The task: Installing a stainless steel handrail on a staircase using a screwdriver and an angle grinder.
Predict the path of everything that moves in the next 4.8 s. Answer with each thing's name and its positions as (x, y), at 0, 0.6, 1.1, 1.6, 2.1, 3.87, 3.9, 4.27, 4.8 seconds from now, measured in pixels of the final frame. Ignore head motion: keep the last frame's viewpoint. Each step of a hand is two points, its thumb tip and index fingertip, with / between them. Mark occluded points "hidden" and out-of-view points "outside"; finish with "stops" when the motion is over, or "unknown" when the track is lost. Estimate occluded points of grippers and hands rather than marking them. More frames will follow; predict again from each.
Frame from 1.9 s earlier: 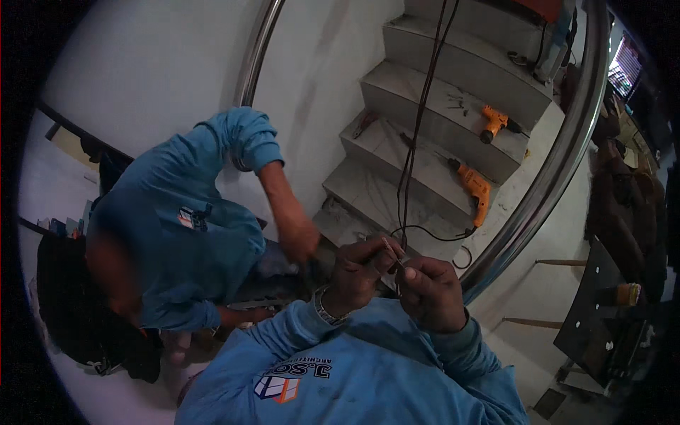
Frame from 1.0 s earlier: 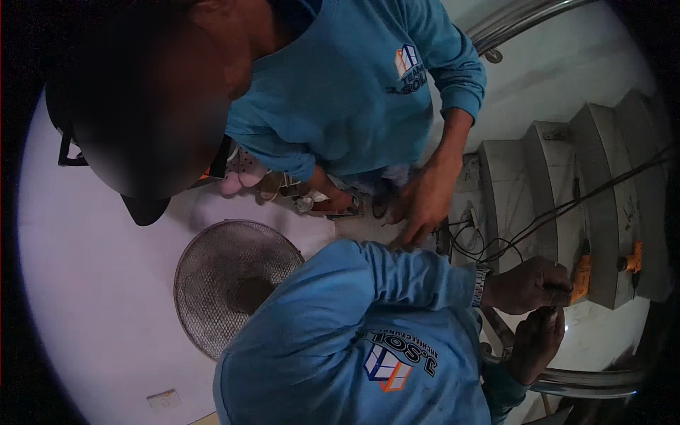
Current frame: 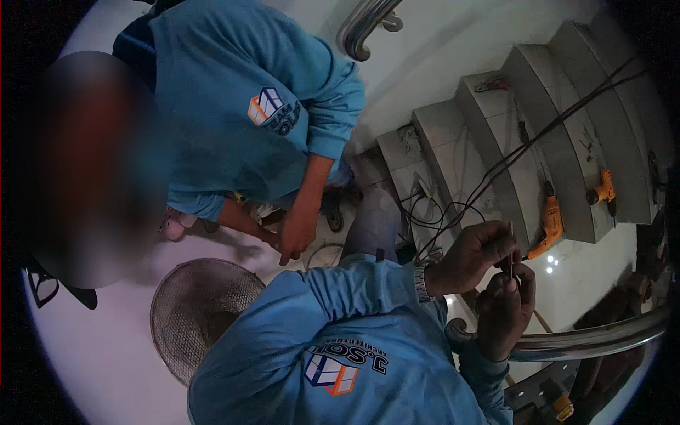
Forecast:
long screw with wall plug: (511, 250) (465, 38) (469, 34) (437, 15) (437, 1) (433, 22) (430, 20) (410, 14) (404, 23)
round steel bracket cover plate: (392, 22) (392, 22) (392, 22) (392, 22) (392, 22) (392, 22) (392, 22) (400, 21) (407, 12)
left hand: (514, 245)/(515, 251) (465, 36)/(468, 40) (466, 29)/(468, 34) (434, 15)/(438, 20) (402, 6)/(420, 6) (413, 14)/(415, 19) (411, 14)/(414, 19) (394, 14)/(404, 15) (393, 17)/(402, 20)
right hand: (520, 279)/(512, 269) (566, 212)/(554, 215) (524, 83)/(521, 88) (445, 25)/(446, 21) (445, 9)/(442, 8) (442, 31)/(440, 31) (439, 30)/(437, 30) (408, 24)/(407, 19) (412, 36)/(412, 34)

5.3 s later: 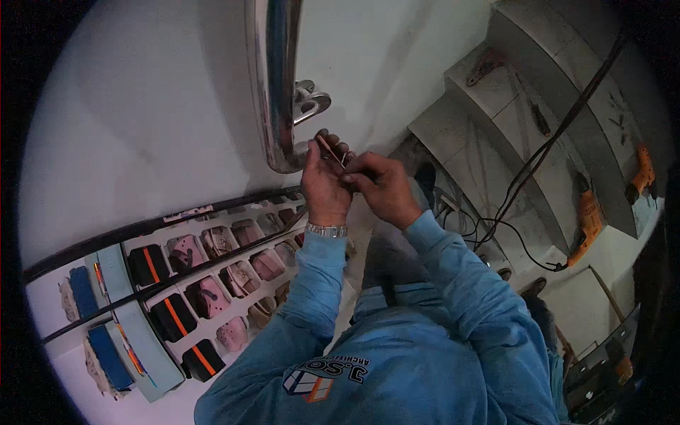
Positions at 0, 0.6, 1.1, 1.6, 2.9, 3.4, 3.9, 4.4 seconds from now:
long screw with wall plug: (333, 152) (313, 126) hidden hidden hidden hidden hidden hidden
round steel bracket cover plate: (317, 103) (315, 102) (318, 102) (315, 101) (308, 105) (306, 117) (307, 124) (293, 120)
left hand: (307, 144)/(324, 135) (298, 115)/(315, 101) (296, 112)/(312, 102) (303, 121)/(314, 108) (306, 125)/(323, 107) (303, 130)/(314, 116) (301, 135)/(307, 118) (300, 124)/(307, 110)
right hand: (347, 179)/(348, 175) (322, 138)/(320, 131) (322, 129)/(323, 121) (312, 121)/(317, 118) (316, 115)/(319, 106) (317, 132)/(317, 117) (315, 122)/(315, 110) (304, 129)/(299, 109)

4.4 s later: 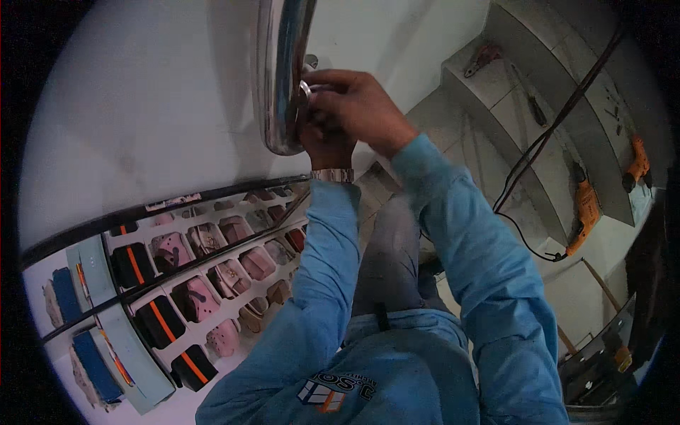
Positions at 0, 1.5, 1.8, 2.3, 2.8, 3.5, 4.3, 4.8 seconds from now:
screwdriver with brown and yellow handle: (535, 108) (535, 108) (535, 108) (535, 108) (531, 105) (416, 191) (379, 159) (379, 162)
round steel bracket cover plate: (305, 92) (298, 95) (283, 94) (300, 91) (295, 88) (307, 93) (305, 96) (317, 100)
left hand: (308, 104)/(318, 88) (294, 109)/(315, 93) (290, 107)/(309, 93) (300, 83)/(317, 72) (284, 83)/(310, 75) (298, 80)/(324, 81) (302, 84)/(319, 76) (303, 85)/(319, 78)
right hand: (318, 102)/(311, 83) (351, 79)/(354, 75) (354, 73)/(353, 69) (386, 76)/(393, 75) (519, 106)/(518, 94) (444, 219)/(446, 186) (403, 196)/(399, 163) (402, 177)/(401, 146)

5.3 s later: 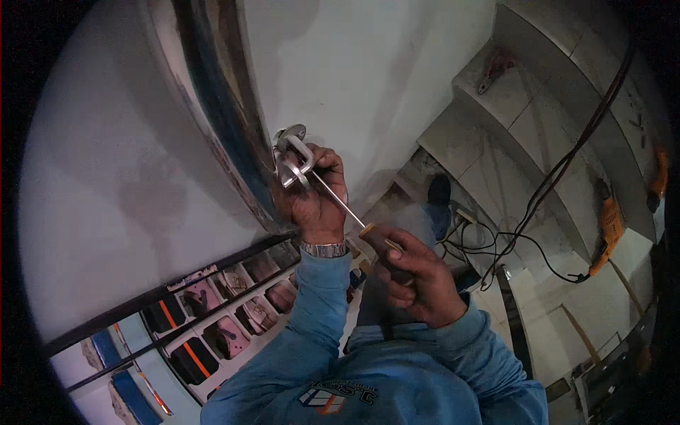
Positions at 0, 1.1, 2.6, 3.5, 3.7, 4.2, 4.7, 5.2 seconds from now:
screwdriver with brown and yellow handle: (369, 232) (374, 229) (356, 204) (365, 203) (365, 221) (370, 229) (363, 224) (360, 217)
round steel bracket cover plate: (294, 174) (299, 175) (288, 172) (291, 173) (289, 186) (295, 189) stops
left hand: (276, 166)/(288, 151) (283, 170)/(295, 148) (291, 155)/(304, 144) (297, 157)/(310, 127) (289, 168)/(306, 135) (310, 189)/(308, 134) (294, 165)/(306, 131) (300, 164)/(309, 132)
right hand: (394, 261)/(381, 228) (381, 268)/(381, 226) (400, 230)/(371, 216) (407, 229)/(385, 209) (389, 261)/(376, 246) (383, 265)/(379, 243) (378, 272)/(369, 254) (381, 255)/(376, 239)

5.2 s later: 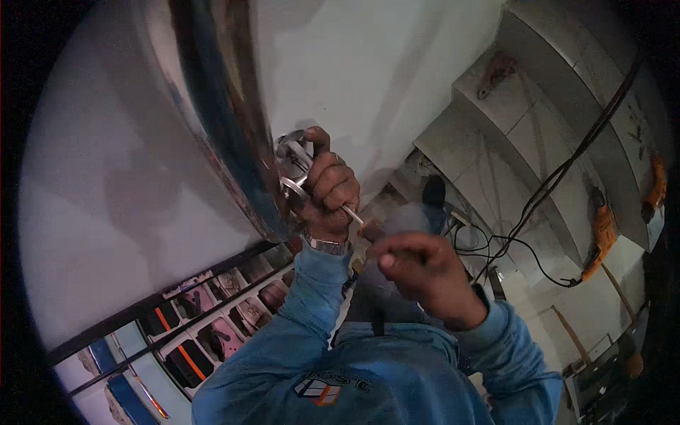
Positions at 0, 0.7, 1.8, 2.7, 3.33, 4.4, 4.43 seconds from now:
screwdriver with brown and yellow handle: (367, 227) (351, 202) (349, 208) (382, 251) (365, 211) (374, 259) (361, 258)
round steel bracket cover plate: (293, 190) (278, 167) (282, 175) (298, 203) (286, 180) (302, 182) (302, 182)
left hand: (298, 164)/(308, 130) (273, 142)/(291, 114) (274, 146)/(294, 124) (283, 169)/(314, 134) (277, 155)/(305, 112) (312, 183)/(349, 172) (311, 186)/(346, 174)
right hand: (384, 262)/(379, 245) (367, 238)/(362, 227) (360, 244)/(355, 228) (406, 276)/(394, 258) (378, 249)/(372, 199) (399, 263)/(395, 252) (396, 263)/(393, 252)

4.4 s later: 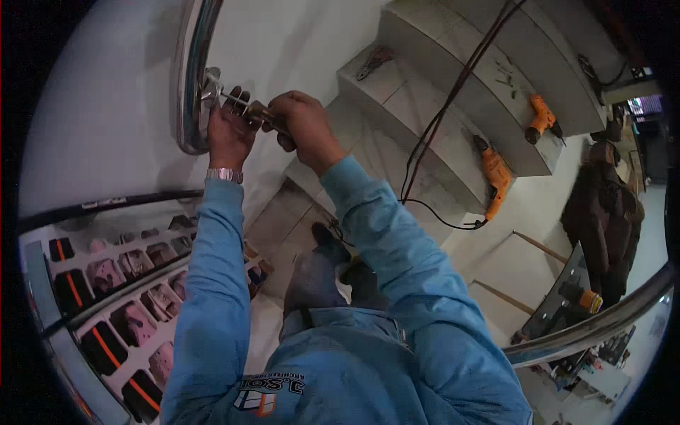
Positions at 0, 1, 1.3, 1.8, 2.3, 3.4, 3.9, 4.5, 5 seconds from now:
screwdriver with brown and yellow handle: (255, 110) (215, 127) (232, 126) (244, 102) (257, 103) (249, 98) (259, 100) (256, 95) (255, 101)
left hand: (222, 100)/(248, 93) (201, 119)/(223, 110) (210, 132)/(235, 120) (233, 111)/(266, 101) (249, 97)/(275, 109) (251, 99)/(255, 105) (262, 91)/(265, 102) (249, 90)/(258, 89) (225, 88)/(235, 93)
right hand: (280, 109)/(278, 110) (228, 133)/(231, 123) (240, 140)/(241, 126) (259, 128)/(252, 97) (264, 117)/(264, 106) (260, 119)/(258, 87) (270, 101)/(266, 104) (263, 118)/(261, 91) (281, 100)/(265, 105)

